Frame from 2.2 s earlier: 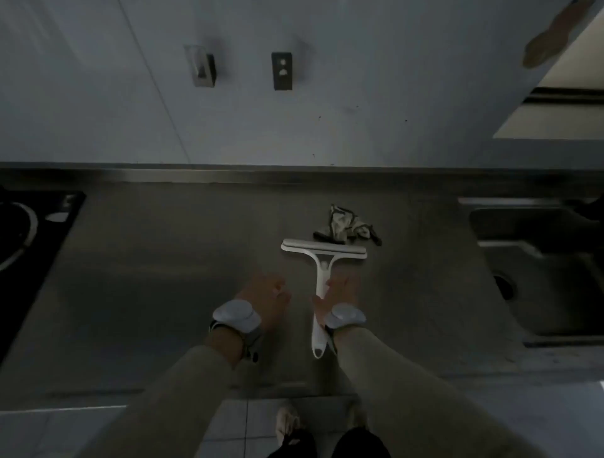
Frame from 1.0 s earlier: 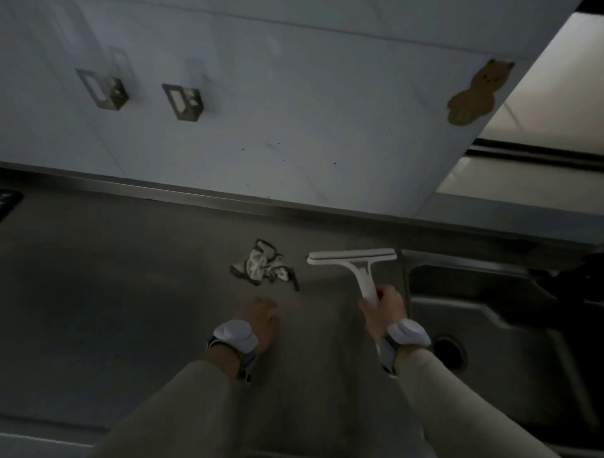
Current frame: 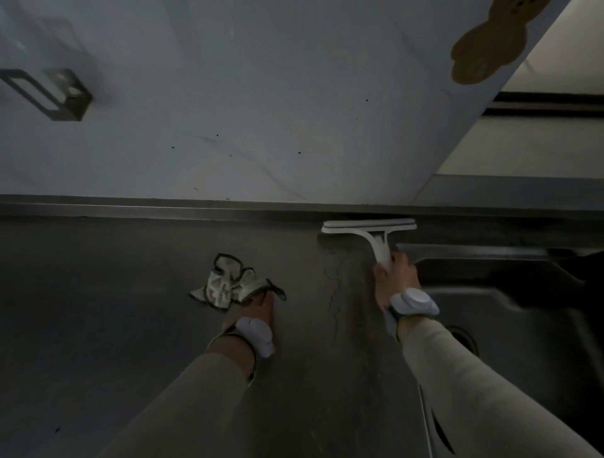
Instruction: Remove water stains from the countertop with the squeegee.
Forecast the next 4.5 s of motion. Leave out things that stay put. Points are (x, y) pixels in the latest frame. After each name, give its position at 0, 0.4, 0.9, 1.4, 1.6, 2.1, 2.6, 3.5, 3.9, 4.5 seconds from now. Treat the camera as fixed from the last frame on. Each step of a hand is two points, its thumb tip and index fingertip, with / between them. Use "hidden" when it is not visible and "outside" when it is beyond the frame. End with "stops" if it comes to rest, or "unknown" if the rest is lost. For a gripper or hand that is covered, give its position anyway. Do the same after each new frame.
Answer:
white squeegee: (380, 246) (374, 245) (377, 251) (370, 252) (371, 257) (398, 288) (428, 309) (366, 333) (316, 340) (349, 341)
left hand: (284, 349)/(263, 287) (288, 342)/(266, 286) (279, 342)/(270, 286) (279, 347)/(270, 287) (286, 346)/(273, 286) (292, 348)/(274, 288) (288, 349)/(272, 287) (249, 369)/(245, 323) (246, 365)/(247, 320) (249, 360)/(238, 324)
right hand: (377, 264)/(390, 260) (367, 262)/(382, 250) (374, 268)/(387, 238) (365, 266)/(378, 243) (373, 278)/(380, 245) (406, 305)/(403, 271) (450, 328)/(439, 296) (374, 327)/(384, 335) (318, 334)/(342, 346) (350, 336)/(371, 344)

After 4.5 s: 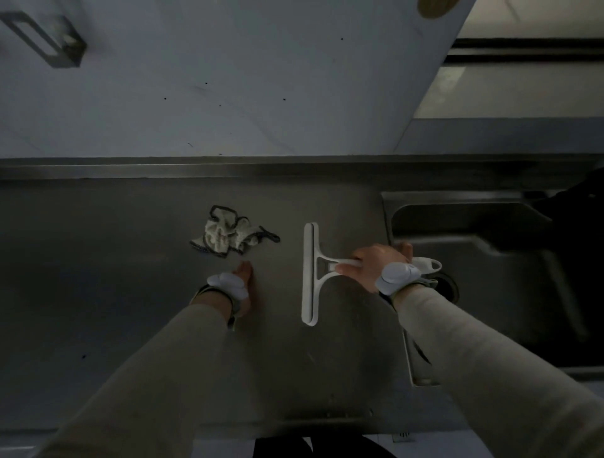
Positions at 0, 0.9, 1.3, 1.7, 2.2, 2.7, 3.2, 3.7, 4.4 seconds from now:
white squeegee: (334, 267) (410, 271) (425, 273) (427, 277) (349, 338) (312, 363) (342, 360) (394, 352) (445, 336)
left hand: (248, 292)/(236, 264) (254, 293)/(246, 259) (259, 300)/(246, 267) (272, 329)/(265, 291) (256, 375)/(256, 334) (248, 403)/(249, 357) (277, 395)/(274, 350) (330, 390)/(322, 342) (350, 387)/(338, 337)
right hand: (335, 261)/(355, 270) (413, 267)/(434, 278) (431, 266)/(447, 272) (431, 271)/(453, 278) (352, 334)/(372, 339) (314, 360)/(336, 365) (347, 354)/(365, 360) (401, 347)/(410, 342) (450, 330)/(463, 330)

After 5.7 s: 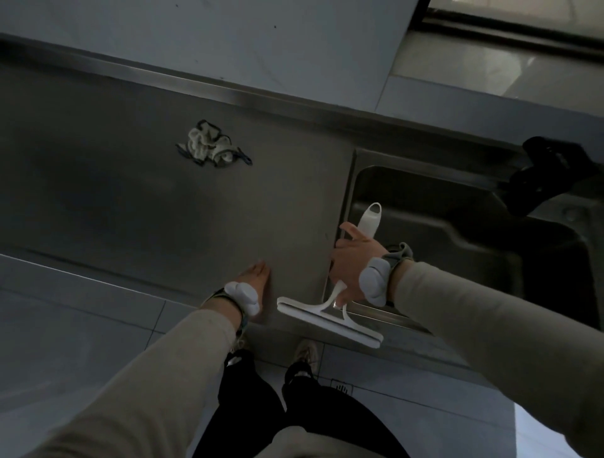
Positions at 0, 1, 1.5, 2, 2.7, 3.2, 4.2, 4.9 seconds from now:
white squeegee: (335, 301) (339, 243) (355, 255) (378, 282) (455, 311) (442, 340) (469, 330) (475, 344)
left hand: (263, 295)/(264, 257) (264, 282)/(262, 255) (262, 286)/(262, 256) (264, 317)/(272, 275) (338, 331)/(327, 292) (337, 333)/(324, 296) (344, 340)/(336, 301) (376, 347)/(370, 311)
right hand: (333, 302)/(330, 278) (338, 233)/(361, 249) (353, 246)/(375, 264) (382, 276)/(400, 287) (458, 304)/(464, 298) (438, 338)/(444, 315) (462, 326)/(471, 309) (468, 341)/(471, 320)

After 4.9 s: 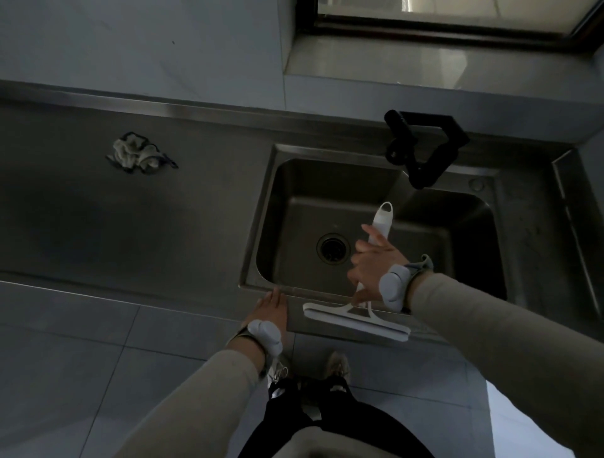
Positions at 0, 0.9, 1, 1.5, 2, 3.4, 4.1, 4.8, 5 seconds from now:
white squeegee: (361, 302) (383, 303) (384, 308) (387, 303) (393, 289) (468, 318) (495, 320) (496, 314) (502, 294)
left hand: (282, 319)/(281, 288) (297, 316)/(295, 289) (301, 319)/(298, 291) (301, 329)/(299, 292) (299, 322)/(299, 300) (382, 343)/(372, 302) (383, 326)/(375, 302) (382, 330)/(374, 308) (381, 336)/(373, 308)
right hand: (352, 300)/(361, 282) (374, 298)/(387, 283) (374, 305)/(388, 288) (380, 301)/(387, 283) (390, 288)/(398, 267) (462, 317)/(461, 295) (493, 318)/(494, 297) (507, 323)/(504, 299) (507, 299)/(513, 279)

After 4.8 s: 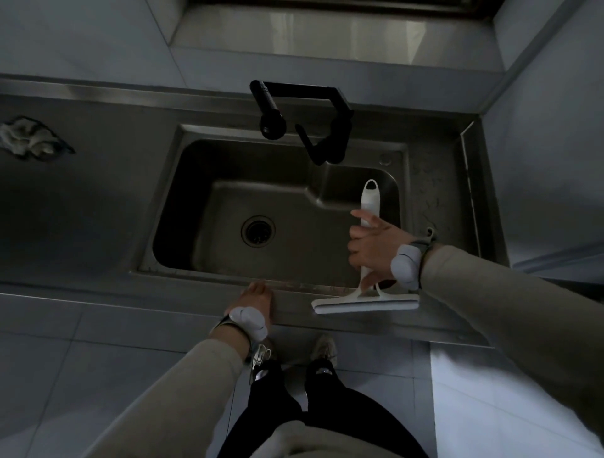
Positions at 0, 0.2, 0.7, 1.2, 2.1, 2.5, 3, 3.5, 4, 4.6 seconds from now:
white squeegee: (367, 286) (371, 266) (385, 291) (385, 252) (305, 223) (246, 193) (214, 135) (205, 111) (209, 115) (218, 132)
left hand: (269, 308)/(268, 287) (268, 314)/(268, 288) (267, 314)/(269, 287) (270, 309)/(269, 300) (225, 249)/(226, 243) (174, 206)/(182, 191) (156, 179)/(162, 158) (154, 177)/(160, 154) (152, 180)/(162, 158) (161, 183)/(165, 157)
right hand: (376, 294)/(375, 271) (374, 271)/(382, 251) (380, 289)/(379, 267) (377, 251)/(388, 232) (311, 245)/(319, 244) (235, 207)/(249, 207) (206, 149)/(225, 139) (197, 125)/(208, 120) (198, 127)/(213, 127) (212, 147)/(227, 140)

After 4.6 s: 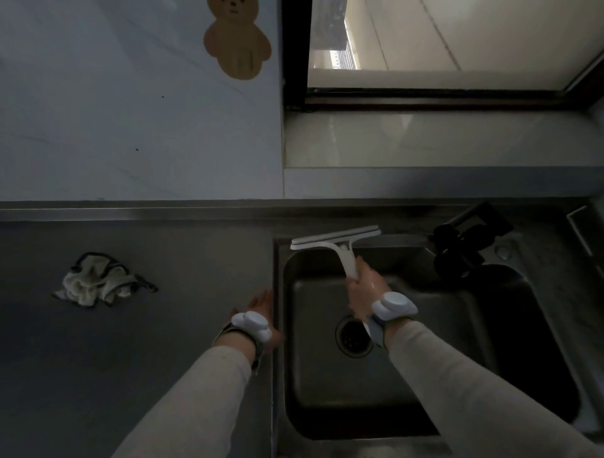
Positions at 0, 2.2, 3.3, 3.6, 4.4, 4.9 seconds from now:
white squeegee: (346, 255) (411, 240) (400, 247) (374, 245) (350, 249) (378, 291)
left hand: (288, 327)/(276, 286) (292, 328)/(275, 283) (290, 331)/(273, 284) (291, 330)/(275, 284) (289, 320)/(282, 290) (322, 346)/(317, 314)
right hand: (348, 277)/(354, 262) (410, 258)/(419, 245) (400, 268)/(409, 253) (374, 265)/(383, 244) (357, 269)/(362, 244) (388, 301)/(385, 292)

